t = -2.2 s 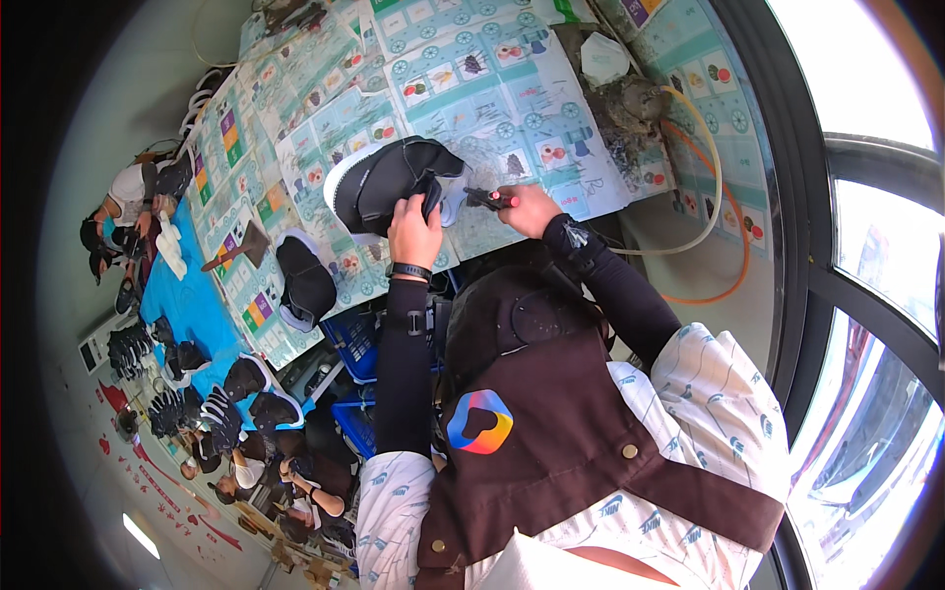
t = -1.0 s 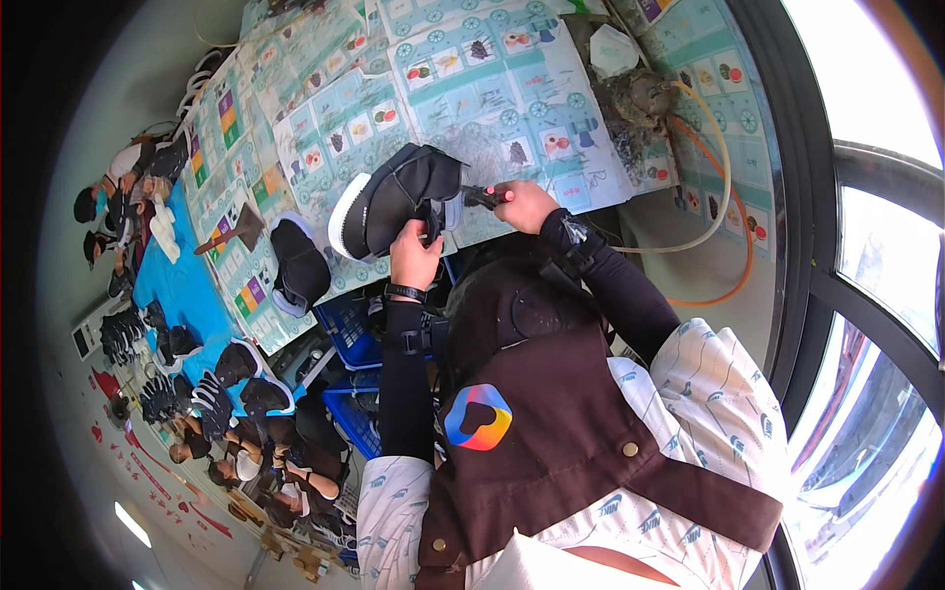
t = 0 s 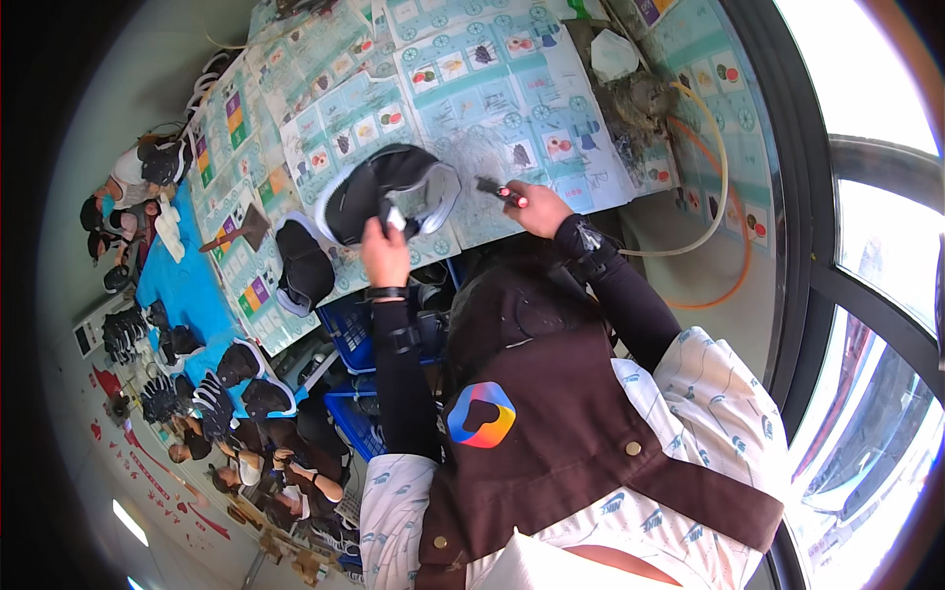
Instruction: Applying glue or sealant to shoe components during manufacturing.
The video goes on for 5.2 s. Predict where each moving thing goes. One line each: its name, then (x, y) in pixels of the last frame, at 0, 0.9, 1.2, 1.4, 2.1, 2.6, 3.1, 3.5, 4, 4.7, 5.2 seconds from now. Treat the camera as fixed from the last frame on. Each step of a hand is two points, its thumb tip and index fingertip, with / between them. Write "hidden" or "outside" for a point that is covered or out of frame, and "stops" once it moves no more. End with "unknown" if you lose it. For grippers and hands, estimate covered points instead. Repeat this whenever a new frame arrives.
black sneaker with white sole: (387, 196) (387, 234) (399, 242) (400, 242) (390, 203) (396, 193) (414, 173) (413, 175) (410, 170) (405, 167) (403, 165)
black and red spray gun with hose: (501, 192) (567, 164) (567, 164) (567, 164) (567, 164) (557, 146) (531, 158) (532, 180) (555, 163) (548, 163) (551, 174)
left hand: (393, 218)/(385, 221) (334, 272)/(333, 252) (343, 270)/(344, 251) (343, 268)/(344, 249) (338, 243)/(345, 230) (350, 212)/(359, 211) (371, 183)/(380, 182) (370, 190)/(377, 187) (361, 192)/(367, 191) (350, 185)/(356, 174) (346, 179)/(352, 165)
right hand: (512, 205)/(510, 193) (436, 181)/(434, 193) (399, 191)/(423, 168) (406, 179)/(430, 175) (473, 194)/(444, 166) (566, 154)/(564, 138) (525, 175)/(522, 164) (536, 192)/(529, 181) (560, 177)/(552, 165) (551, 177)/(538, 164) (562, 180)/(546, 170)

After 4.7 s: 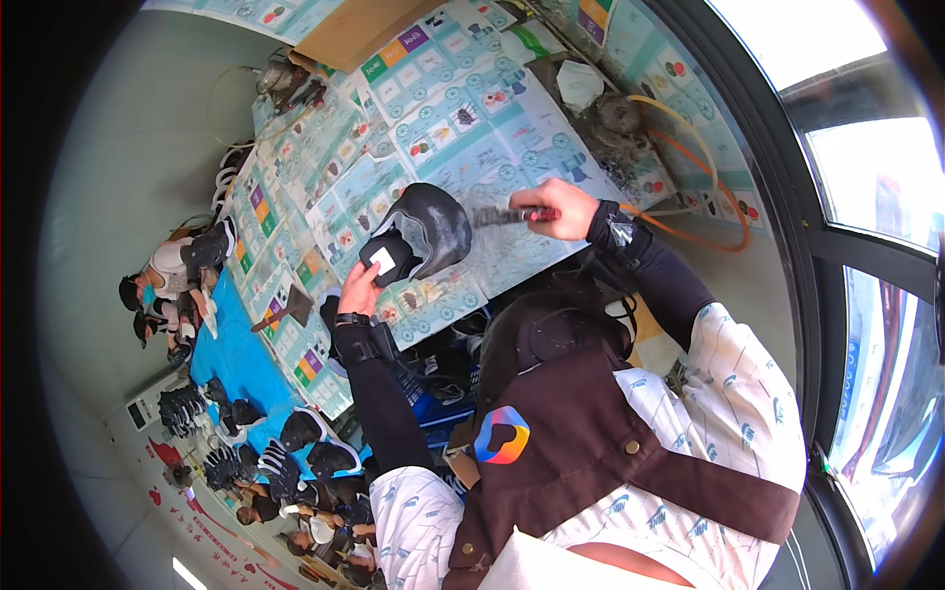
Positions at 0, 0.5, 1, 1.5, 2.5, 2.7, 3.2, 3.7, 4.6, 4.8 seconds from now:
black sneaker with white sole: (422, 233) (420, 232) (420, 229) (430, 224) (433, 234) (411, 251) (415, 333) (194, 520) hidden hidden
black and red spray gun with hose: (517, 215) (526, 222) (530, 222) (515, 224) (534, 218) (513, 239) (551, 166) (537, 178) (564, 183) (564, 183)
black sneaker with white sole: (329, 314) (329, 314) (329, 314) (329, 314) (329, 314) (329, 314) (329, 314) (329, 314) (414, 310) (446, 270)
left hand: (376, 259)/(379, 248) (372, 254)/(375, 240) (374, 241)/(374, 225) (390, 229)/(390, 217) (392, 239)/(392, 229) (369, 270)/(367, 261) (387, 362)/(386, 359) (254, 445)/(243, 444) (347, 329)/(345, 332) (394, 315)/(375, 296)
right hand: (538, 220)/(524, 212) (551, 220)/(535, 215) (548, 218)/(533, 209) (534, 221)/(518, 214) (556, 215)/(543, 209) (533, 238)/(518, 232) (552, 181)/(539, 163) (536, 192)/(529, 184) (402, 329)/(359, 313) (444, 269)/(426, 247)

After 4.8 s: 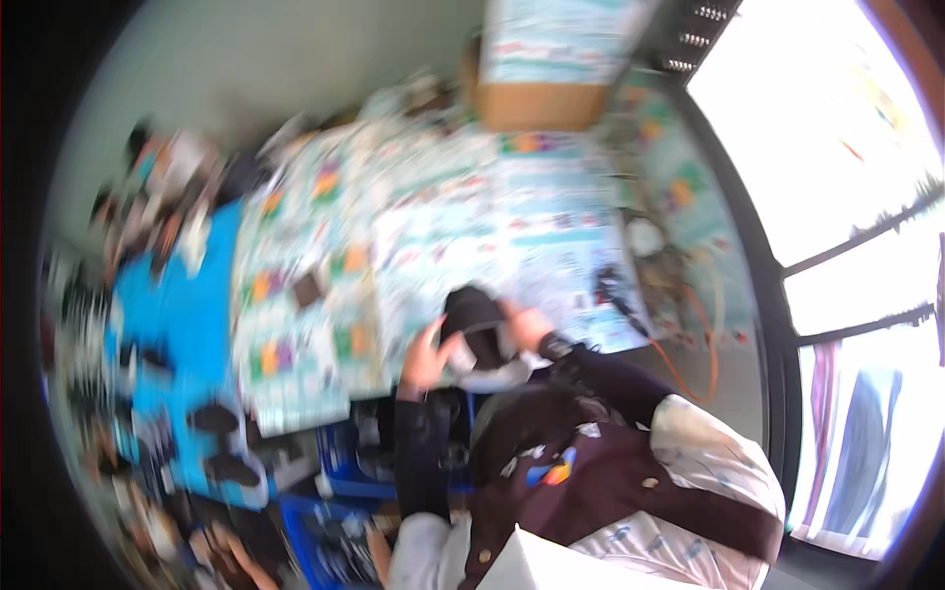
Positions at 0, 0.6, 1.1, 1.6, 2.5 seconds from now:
black sneaker with white sole: (480, 333) (475, 357) (463, 348) (430, 307) (463, 336)
left hand: (457, 339)/(442, 315) (464, 348)/(461, 340) (446, 313)/(454, 318) (428, 282)/(432, 271) (452, 316)/(440, 309)
right hand: (508, 322)/(498, 299) (507, 335)/(508, 332) (492, 311)/(492, 307) (523, 268)/(522, 253) (522, 362)/(510, 370)

